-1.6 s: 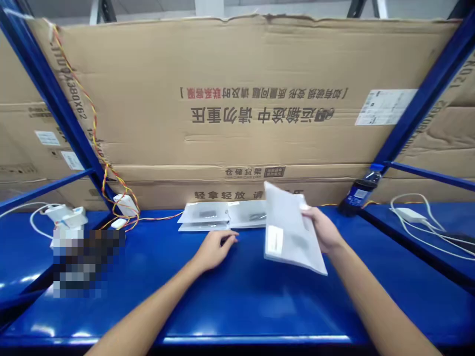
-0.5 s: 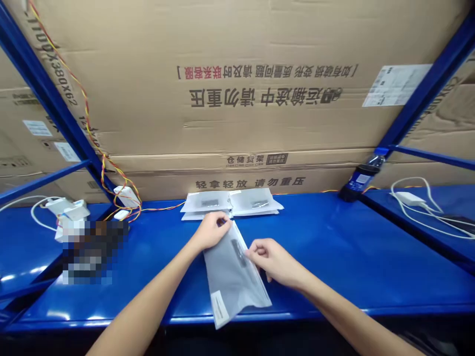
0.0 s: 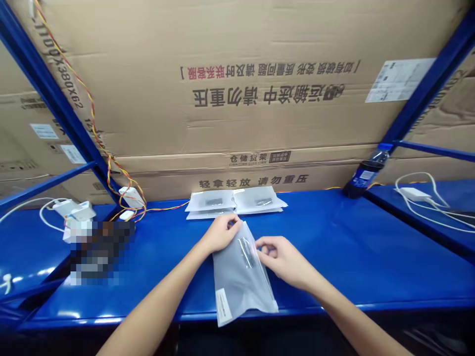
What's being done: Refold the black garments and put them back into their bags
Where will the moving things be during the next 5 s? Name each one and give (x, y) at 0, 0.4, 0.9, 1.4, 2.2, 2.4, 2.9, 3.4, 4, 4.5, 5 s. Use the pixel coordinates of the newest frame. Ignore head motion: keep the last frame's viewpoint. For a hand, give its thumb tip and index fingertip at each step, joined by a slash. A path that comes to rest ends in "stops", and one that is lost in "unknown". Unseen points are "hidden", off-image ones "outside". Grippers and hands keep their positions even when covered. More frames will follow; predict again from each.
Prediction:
frosted plastic zip bag: (241, 275) (240, 271) (209, 262) (186, 250) stops
black garment: hidden hidden (268, 267) (281, 257) (282, 260) (285, 250) (287, 250) (298, 275) (286, 279) (286, 270) (289, 270)
left hand: (243, 222)/(241, 231) (242, 218)/(242, 228) (204, 217)/(201, 225) (271, 267)/(273, 265) (264, 265)/(261, 250) (246, 259)/(243, 244) (248, 247)/(252, 240) (272, 263)/(272, 258) (262, 225)/(255, 225) (259, 220)/(254, 221) (276, 297)/(272, 275)
right hand: (248, 252)/(255, 259) (234, 248)/(239, 250) (273, 257)/(281, 244) (281, 252)/(275, 251) (309, 248)/(303, 244) (336, 235)/(331, 233) (330, 228)/(328, 228) (344, 253)/(332, 242) (305, 211)/(301, 219) (306, 212)/(305, 216) (343, 291)/(329, 271)

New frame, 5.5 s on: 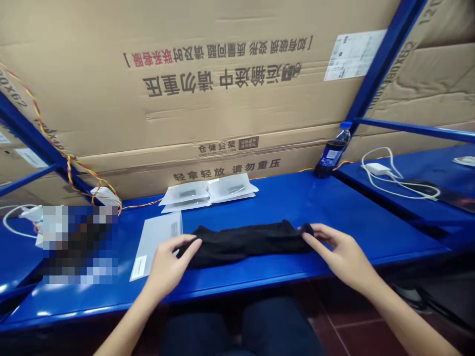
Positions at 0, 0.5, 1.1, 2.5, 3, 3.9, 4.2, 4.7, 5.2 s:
frosted plastic zip bag: (157, 242) (157, 242) (157, 242) (156, 243) (191, 235) (212, 229) (222, 239) (228, 238) (220, 243)
black garment: (247, 243) (247, 239) (248, 241) (232, 259) (269, 237) (229, 247) (219, 249) (237, 246) hidden
left hand: (198, 239)/(199, 243) (230, 243)/(236, 234) (244, 267)/(247, 251) (177, 237)/(175, 241) (182, 259)/(201, 244) (203, 255)/(231, 232) (203, 269)/(217, 250) (202, 272)/(211, 257) (188, 265)/(197, 263)
right hand: (305, 234)/(300, 232) (280, 219)/(285, 222) (257, 227)/(259, 229) (217, 288)/(223, 241) (270, 236)/(268, 215) unknown

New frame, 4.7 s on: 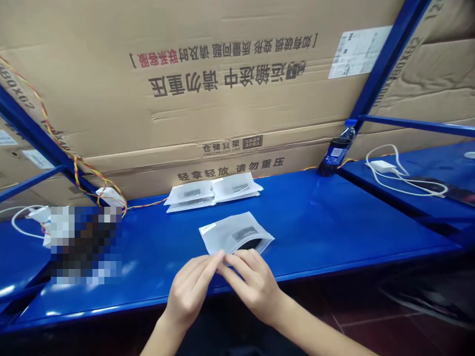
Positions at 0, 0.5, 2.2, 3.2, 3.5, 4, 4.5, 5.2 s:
frosted plastic zip bag: (236, 237) (228, 242) (279, 182) stops
frosted plastic zip bag: (235, 186) (235, 186) hidden (222, 237) (200, 220) (213, 234) (216, 239) (194, 240)
left hand: (212, 271)/(221, 255) (199, 264)/(208, 262) (217, 254)/(221, 250) (212, 199)/(208, 211) (192, 188)/(189, 200) (210, 197)/(205, 210) (213, 199)/(212, 212) (201, 206)/(201, 207)
right hand: (226, 271)/(217, 265) (263, 244)/(255, 243) unknown

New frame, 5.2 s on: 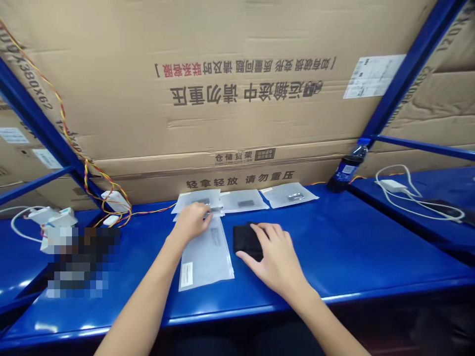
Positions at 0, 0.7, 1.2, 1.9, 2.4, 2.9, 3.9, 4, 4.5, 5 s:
frosted plastic zip bag: (206, 254) (167, 260) stops
black garment: (249, 240) (281, 244) (264, 237) (264, 255) (265, 264) (259, 268) (261, 267) (263, 271) (260, 254) (261, 252)
left hand: (210, 216)/(210, 217) (261, 258)/(264, 247) (222, 253)/(226, 232) (211, 283)/(223, 287) (245, 244)/(244, 249) (239, 219)/(235, 222) (237, 311)/(236, 298) (227, 320)/(234, 319) (218, 239)/(218, 240) (254, 276)/(256, 256)
right hand: (242, 247)/(249, 229) (308, 244)/(312, 228) (309, 230)/(317, 220) (332, 263)/(330, 255) (297, 237)/(290, 235) (275, 212)/(276, 212) (329, 305)/(311, 280) (340, 305)/(318, 292) (306, 236)/(301, 230) (300, 229)/(304, 232)

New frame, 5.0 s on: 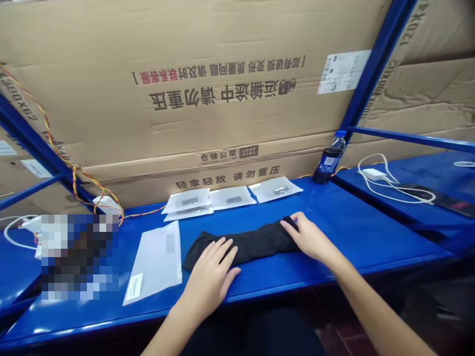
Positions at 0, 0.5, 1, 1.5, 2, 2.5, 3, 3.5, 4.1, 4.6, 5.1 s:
frosted plastic zip bag: (156, 261) (156, 261) (156, 261) (156, 261) (154, 260) (201, 245) (210, 242) (220, 247) (229, 263) (223, 262) (269, 179)
black garment: (245, 244) (242, 245) (248, 245) (237, 250) (241, 266) (292, 243) (225, 273) hidden hidden hidden hidden
left hand: (236, 266)/(238, 248) (234, 280)/(237, 261) (229, 281)/(236, 271) (218, 279)/(228, 279) (165, 265)/(176, 250) (190, 269)/(210, 247) (209, 272)/(231, 239) (213, 273)/(227, 247) (211, 311)/(223, 302) (190, 291)/(200, 289) (208, 263)/(210, 255)
right hand: (282, 221)/(286, 223) (253, 236)/(255, 230) (274, 231)/(284, 239) (225, 267)/(214, 261) (236, 303)/(229, 253) (281, 246)/(293, 230) (225, 262)/(214, 254) unknown

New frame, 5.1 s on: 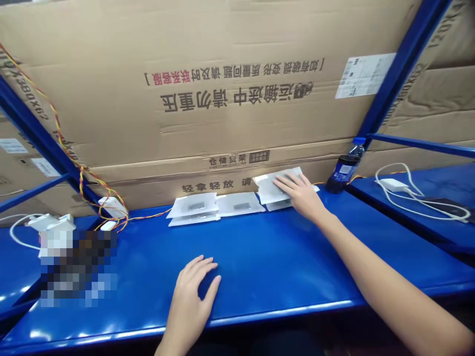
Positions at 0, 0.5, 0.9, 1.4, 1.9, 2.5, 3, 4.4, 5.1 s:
frosted plastic zip bag: (282, 186) (290, 193) stops
frosted plastic zip bag: (240, 204) (240, 204) (245, 199) (236, 277) (228, 271) (226, 259) (219, 249) (205, 266) (186, 273)
black garment: hidden hidden hidden hidden hidden hidden hidden (260, 233) (268, 249)
left hand: (216, 276)/(217, 266) (217, 275)/(220, 265) (218, 275)/(219, 266) (234, 225)/(224, 239) (227, 215)/(221, 228) (220, 212)/(214, 227) (208, 207)/(204, 221) (188, 231)/(186, 237) (255, 260)/(259, 256)
right hand: (289, 193)/(272, 183) (252, 204)/(252, 215) (258, 193)/(260, 201) (232, 230)/(242, 237) (231, 231)/(241, 240) (235, 235)/(240, 242) (234, 229)/(238, 236) (268, 228)/(273, 223) (275, 238)/(272, 238)

